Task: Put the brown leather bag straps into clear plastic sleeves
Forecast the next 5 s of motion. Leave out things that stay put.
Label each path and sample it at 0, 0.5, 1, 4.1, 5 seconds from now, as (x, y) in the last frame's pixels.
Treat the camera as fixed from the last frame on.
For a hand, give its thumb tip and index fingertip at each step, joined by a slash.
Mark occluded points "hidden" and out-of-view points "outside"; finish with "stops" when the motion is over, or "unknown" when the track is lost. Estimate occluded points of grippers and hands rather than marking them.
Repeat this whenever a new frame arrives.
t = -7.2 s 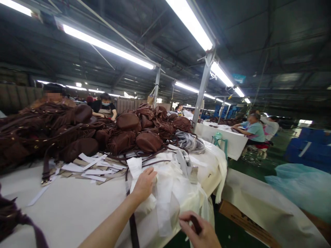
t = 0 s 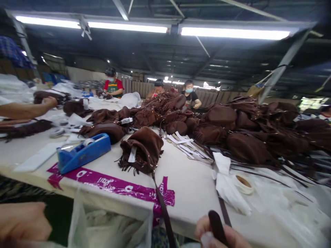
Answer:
brown leather bag strap: hidden (158, 197) (151, 197) (132, 201) (136, 218)
clear plastic sleeve: hidden (139, 219) (130, 221) (115, 194) (119, 220)

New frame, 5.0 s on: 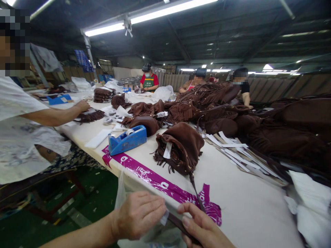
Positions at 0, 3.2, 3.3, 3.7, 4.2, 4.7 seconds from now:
brown leather bag strap: (177, 223) outside outside (153, 224) (135, 174) (130, 179)
clear plastic sleeve: (161, 220) outside outside outside (109, 190) (113, 195)
left hand: (158, 220)/(168, 213) outside outside (131, 246)/outside (105, 180)/(115, 178) (122, 186)/(123, 184)
right hand: (183, 217)/(177, 219) outside outside (173, 225)/(159, 211) (153, 184)/(144, 162) (130, 187)/(136, 196)

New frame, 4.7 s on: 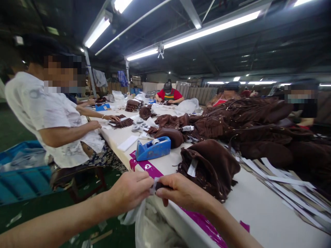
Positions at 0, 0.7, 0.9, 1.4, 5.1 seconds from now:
brown leather bag strap: (160, 186) (167, 209) (168, 192) (169, 204) hidden
clear plastic sleeve: (145, 196) (154, 208) (156, 187) (157, 205) hidden
left hand: (153, 191)/(152, 189) (152, 213)/(143, 214) (148, 185)/(153, 186) (157, 214)/(163, 210) unknown
right hand: (160, 194)/(166, 204) (179, 215)/(174, 216) (178, 207)/(175, 202) (172, 210)/(176, 218) unknown

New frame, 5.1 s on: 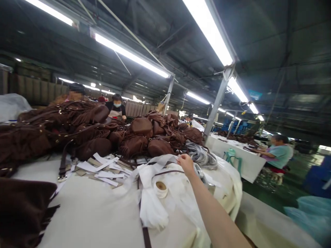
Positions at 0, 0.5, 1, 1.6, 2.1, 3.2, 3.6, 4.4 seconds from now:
clear plastic sleeve: (168, 161) (161, 170) (151, 181) stops

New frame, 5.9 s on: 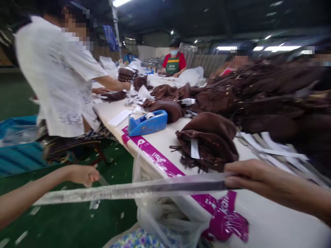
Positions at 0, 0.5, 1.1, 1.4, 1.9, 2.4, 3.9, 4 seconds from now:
brown leather bag strap: (165, 189) (193, 188) (204, 182) (207, 190) (200, 190) (191, 198) (174, 184) (168, 189)
clear plastic sleeve: (132, 191) (185, 190) (194, 186) (202, 195) (194, 195) (185, 203) (174, 182) (159, 191)
left hand: (99, 187)/(104, 181) (204, 192)/(196, 196) (218, 185)/(203, 188) (223, 196)/(205, 203) (219, 189)/(202, 198) (220, 187)/(205, 201) (118, 206)/(125, 204) (118, 205)/(126, 201)
right hand: (223, 182)/(241, 192) (230, 192)/(221, 183) (242, 165)/(244, 170) (228, 171)/(225, 181) (235, 169)/(235, 179) (233, 172)/(237, 180) unknown

